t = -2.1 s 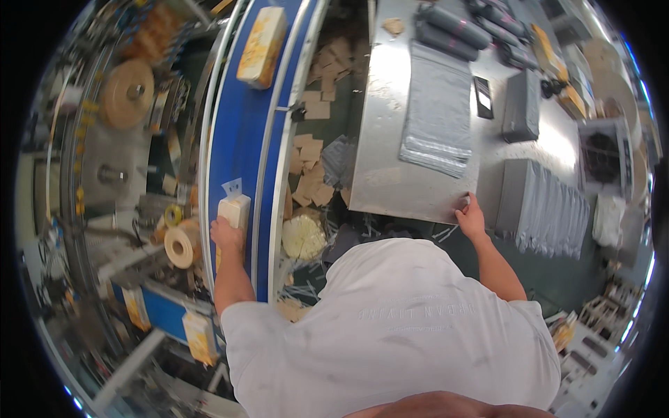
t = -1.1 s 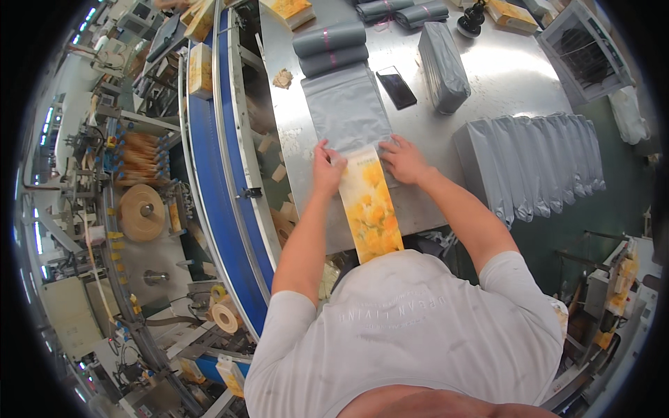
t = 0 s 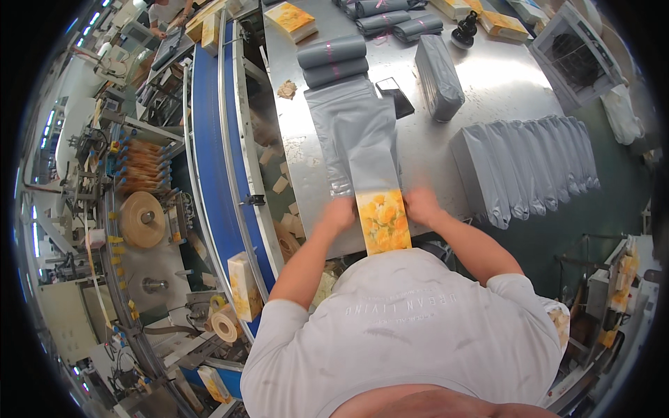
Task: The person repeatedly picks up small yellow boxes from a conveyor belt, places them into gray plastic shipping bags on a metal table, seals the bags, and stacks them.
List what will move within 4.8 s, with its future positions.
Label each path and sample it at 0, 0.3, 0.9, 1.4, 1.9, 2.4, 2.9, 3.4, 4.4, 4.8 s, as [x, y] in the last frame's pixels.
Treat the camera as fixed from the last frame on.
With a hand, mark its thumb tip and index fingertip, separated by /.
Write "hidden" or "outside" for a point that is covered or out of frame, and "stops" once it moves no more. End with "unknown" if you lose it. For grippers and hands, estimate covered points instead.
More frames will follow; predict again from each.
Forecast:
gray plastic shipping bag: [368, 146] [366, 159] [367, 155] [366, 158] [366, 162] [365, 150] [370, 139] [456, 178] stops
yellow floral tissue box: hidden hidden hidden hidden hidden hidden hidden hidden [272, 337] [244, 294]
left hand: [355, 210]/[353, 207] [356, 229]/[354, 231] [351, 226]/[351, 223] [367, 224]/[366, 223] [345, 236]/[346, 226] [347, 214]/[344, 213] [365, 187]/[351, 175] [386, 236]/[388, 226] [277, 336]/[258, 337] [246, 292]/[226, 290]
right hand: [405, 205]/[408, 205] [413, 221]/[415, 223] [359, 228]/[359, 225] [373, 224]/[375, 220] [468, 267]/[466, 262] [408, 196]/[406, 196] [391, 168]/[398, 158] [436, 232]/[443, 210] [421, 203]/[420, 186] [414, 205]/[416, 188]

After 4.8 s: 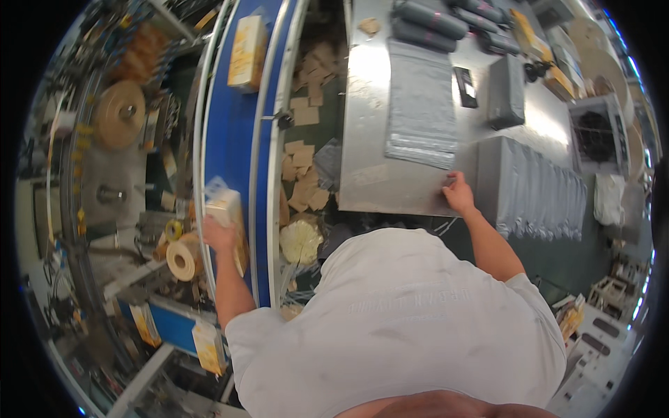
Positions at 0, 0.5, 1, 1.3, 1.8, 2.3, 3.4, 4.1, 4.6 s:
yellow floral tissue box: [225, 225] [416, 169] [414, 185] [416, 184] [415, 179] hidden hidden hidden hidden
gray plastic shipping bag: [421, 107] [421, 107] [427, 87] [424, 93] [423, 93] [418, 164] [426, 138] [429, 121] [446, 135]
left hand: [231, 223]/[208, 215] [408, 144]/[386, 114] [419, 146]/[418, 124] [419, 136]/[398, 122] [401, 140]/[395, 129] [381, 210]/[378, 208] [375, 197]/[386, 183] [390, 149]/[384, 154] [420, 183]/[417, 160]
right hand: [446, 189]/[451, 175] [433, 172]/[445, 148] [445, 147]/[439, 125] [446, 161]/[441, 138] [442, 146]/[442, 147] [436, 212]/[434, 212] [453, 276]/[451, 271] [440, 165]/[438, 171] [454, 175]/[464, 160]

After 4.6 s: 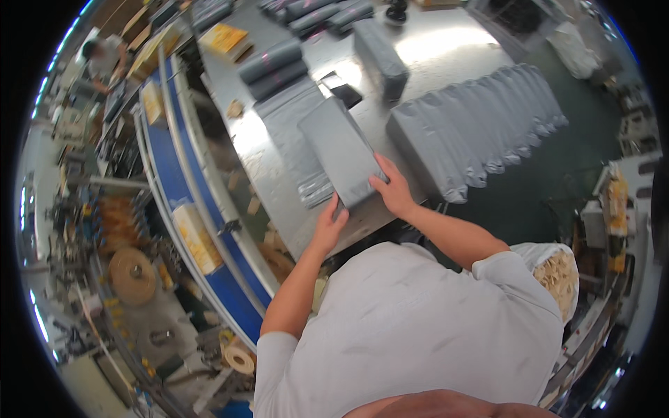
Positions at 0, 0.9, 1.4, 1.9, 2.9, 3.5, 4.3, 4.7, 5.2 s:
gray plastic shipping bag: [343, 152] [406, 164] stops
yellow floral tissue box: hidden [246, 316] [209, 261] [338, 201] [342, 211] [357, 240] hidden hidden hidden
gray plastic shipping bag: [291, 131] [291, 131] [291, 131] [291, 131] [295, 137] [329, 185] [322, 168] [320, 164] [323, 170]
left hand: [347, 210]/[337, 191] [263, 299]/[249, 300] [220, 273]/[199, 272] [324, 223]/[303, 208] [306, 186]/[306, 188] [330, 243]/[328, 242] [327, 237]/[328, 234] [338, 230]/[338, 231] [309, 239]/[311, 228]
right hand: [370, 182]/[372, 160] [380, 202]/[378, 181] [368, 178]/[379, 151] [342, 199]/[344, 176] [347, 161]/[346, 155] [383, 230]/[386, 229] [378, 245]/[379, 243] [343, 228]/[348, 224] [436, 259]/[432, 252]

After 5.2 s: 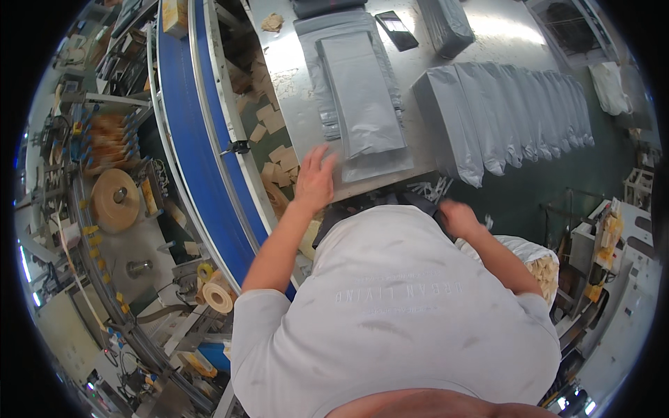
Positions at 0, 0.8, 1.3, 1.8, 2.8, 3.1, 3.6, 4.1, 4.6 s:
gray plastic shipping bag: [479, 117] [479, 117] [479, 117] [482, 117] [493, 112] [589, 105] [571, 108] [574, 108] hidden
gray plastic shipping bag: [448, 123] [448, 123] [448, 123] [445, 123] [454, 120] [567, 103] [553, 113] [560, 109] hidden
gray plastic shipping bag: [363, 101] [356, 80] [409, 101] [423, 127] [416, 128] [542, 102] [526, 116] [531, 108] [531, 108]
row of filled gray shipping bags: [520, 113] [520, 113] [520, 113] [530, 115] [537, 108] [611, 112] [589, 107] [578, 110] [578, 110]
left hand: [330, 174]/[336, 162] [330, 114]/[327, 123] [383, 144]/[369, 118] [410, 134]/[388, 112] [383, 135]/[390, 125] [511, 113]/[501, 105] [527, 117]/[518, 122] [528, 140]/[517, 132] [429, 216]/[425, 215]
right hand: [450, 224]/[447, 216] [390, 111]/[394, 116] [422, 156]/[430, 133] [551, 154]/[548, 155] [560, 132]/[551, 119] [622, 131]/[615, 118] [593, 119]/[584, 114] [587, 141]/[581, 139] [474, 160]/[470, 157]

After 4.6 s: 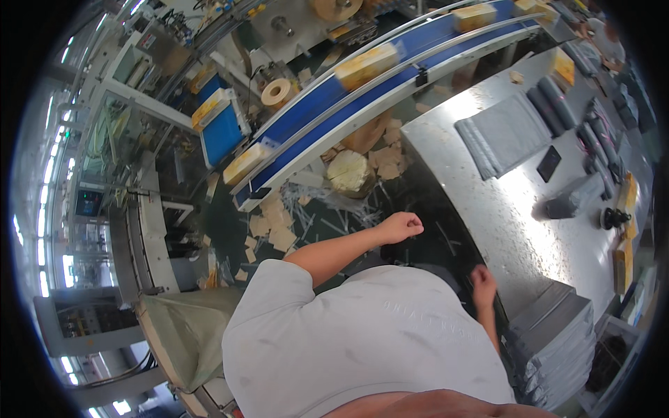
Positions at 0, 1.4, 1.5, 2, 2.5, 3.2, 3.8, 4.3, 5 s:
yellow floral tissue box: hidden [350, 66] [368, 44] [468, 166] [459, 163] [463, 163] [430, 168] hidden hidden
gray plastic shipping bag: [504, 136] [504, 136] [504, 136] [504, 136] [520, 126] [510, 125] [476, 160] [500, 144] [497, 143]
left hand: [420, 230]/[418, 229] [352, 65]/[348, 39] [369, 42]/[364, 18] [471, 150]/[477, 142] [488, 134]/[488, 115] [475, 135]/[475, 137] [433, 157]/[434, 158] [438, 153]/[440, 151] [438, 157]/[442, 157]
right hand: [474, 274]/[475, 270] [472, 174]/[486, 164] [475, 181]/[492, 172] [474, 166]/[490, 169] [492, 172]/[501, 162] [501, 173]/[511, 165] [451, 204]/[451, 207] [453, 158]/[458, 155] [447, 154]/[450, 157]

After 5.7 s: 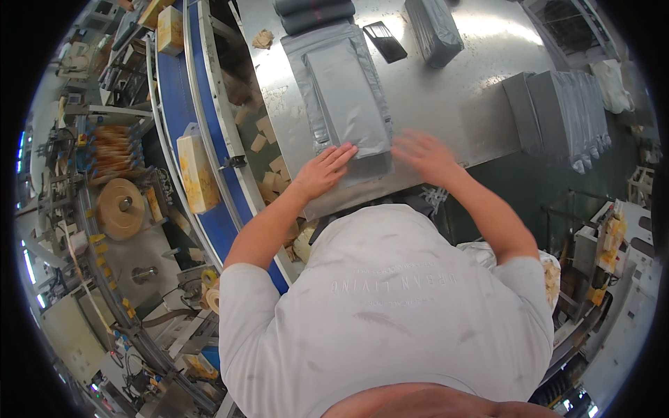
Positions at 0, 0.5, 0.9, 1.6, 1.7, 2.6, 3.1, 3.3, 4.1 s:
gray plastic shipping bag: [350, 102] [350, 89] [357, 87] [518, 114] stops
yellow floral tissue box: hidden hidden hidden hidden hidden [221, 232] [370, 149] [381, 150] [374, 157]
gray plastic shipping bag: hidden hidden hidden [336, 80] [336, 80] [336, 80] [336, 80] [336, 80] [341, 66]
left hand: [337, 173]/[345, 165] [329, 138]/[325, 141] [357, 136]/[349, 123] [366, 178]/[365, 171] [356, 183]/[355, 176] [230, 235]/[217, 241] [357, 152]/[341, 140] [357, 145]/[337, 128] [354, 119]/[333, 106]
right hand: [417, 162]/[406, 149] [392, 122]/[392, 126] [381, 119]/[391, 105] [496, 131]/[507, 116] [483, 129]/[495, 118] [421, 145]/[425, 128] [377, 132]/[381, 110] [387, 139]/[392, 119] [390, 124]/[375, 104]

